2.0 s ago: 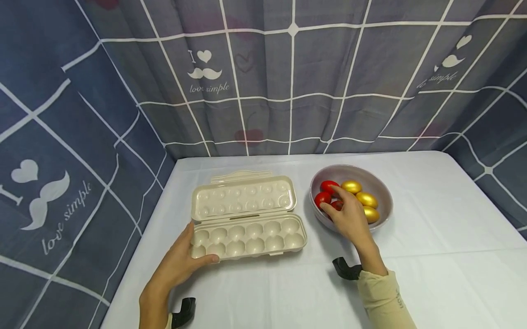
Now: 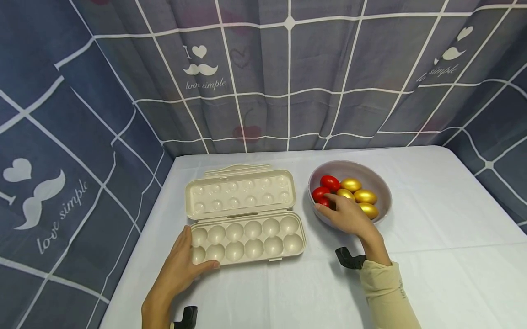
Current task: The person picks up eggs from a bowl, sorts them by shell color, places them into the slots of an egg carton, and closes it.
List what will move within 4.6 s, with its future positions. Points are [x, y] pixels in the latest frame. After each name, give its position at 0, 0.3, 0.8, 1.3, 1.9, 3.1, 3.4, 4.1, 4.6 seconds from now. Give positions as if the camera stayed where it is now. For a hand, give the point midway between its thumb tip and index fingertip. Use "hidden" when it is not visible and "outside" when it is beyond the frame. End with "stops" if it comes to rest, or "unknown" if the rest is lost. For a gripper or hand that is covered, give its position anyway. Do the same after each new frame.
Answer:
red egg: [325, 203] [325, 202] [325, 201] [324, 201] [324, 200] [314, 195] [302, 199] [261, 226] [251, 229]
right hand: [319, 201] [320, 203] [322, 203] [322, 202] [322, 198] [314, 191] [301, 196] [258, 226] [247, 230]

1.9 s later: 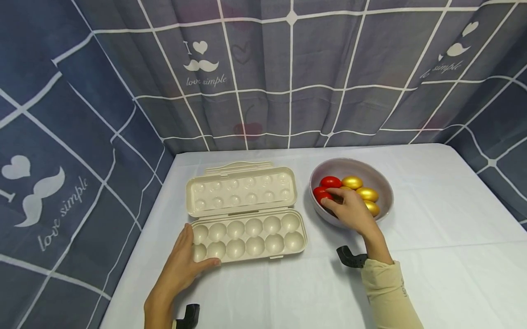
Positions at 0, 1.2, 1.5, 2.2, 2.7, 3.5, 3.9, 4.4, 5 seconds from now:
red egg: [325, 198] [316, 193] [303, 197] [263, 224] [252, 227] [242, 227] [237, 229] stops
right hand: [324, 196] [315, 189] [303, 194] [259, 224] [249, 228] [237, 226] [232, 229] [228, 228] [227, 233]

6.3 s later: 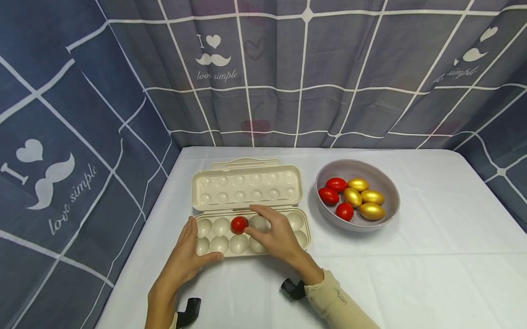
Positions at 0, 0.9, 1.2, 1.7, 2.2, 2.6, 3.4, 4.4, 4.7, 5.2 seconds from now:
right hand: [245, 220] [287, 215] [299, 209] [317, 201] [330, 205] [331, 200] [327, 193] [327, 200] stops

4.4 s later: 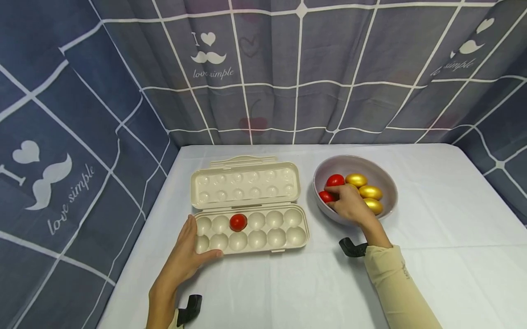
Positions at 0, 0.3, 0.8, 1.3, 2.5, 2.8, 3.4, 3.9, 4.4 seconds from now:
red egg: [327, 196] [326, 196] [327, 196] [326, 195] [326, 189] [326, 189] [326, 188] [321, 187] [302, 192]
right hand: [325, 196] [325, 197] [326, 197] [325, 197] [326, 188] [326, 188] [327, 186] [321, 187] [301, 195]

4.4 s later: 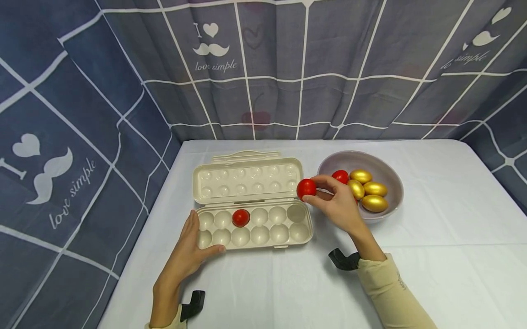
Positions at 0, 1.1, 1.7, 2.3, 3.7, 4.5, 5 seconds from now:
red egg: [306, 189] [284, 201] [271, 211] [262, 214] [258, 216] stops
right hand: [305, 191] [283, 203] [267, 214] [259, 218] [254, 219] [258, 214] [275, 202]

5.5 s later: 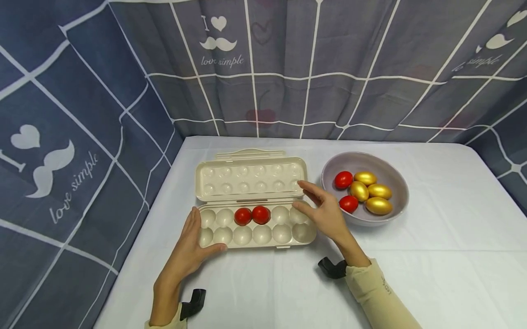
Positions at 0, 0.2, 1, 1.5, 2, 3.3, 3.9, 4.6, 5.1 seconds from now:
red egg: [348, 204] [348, 204] [348, 204] [348, 204] [348, 204] [340, 196] [340, 195] [339, 192] [340, 190]
right hand: [294, 194] [306, 190] [329, 187] [340, 188] [345, 195] [336, 197] [336, 196] [337, 193] [338, 188]

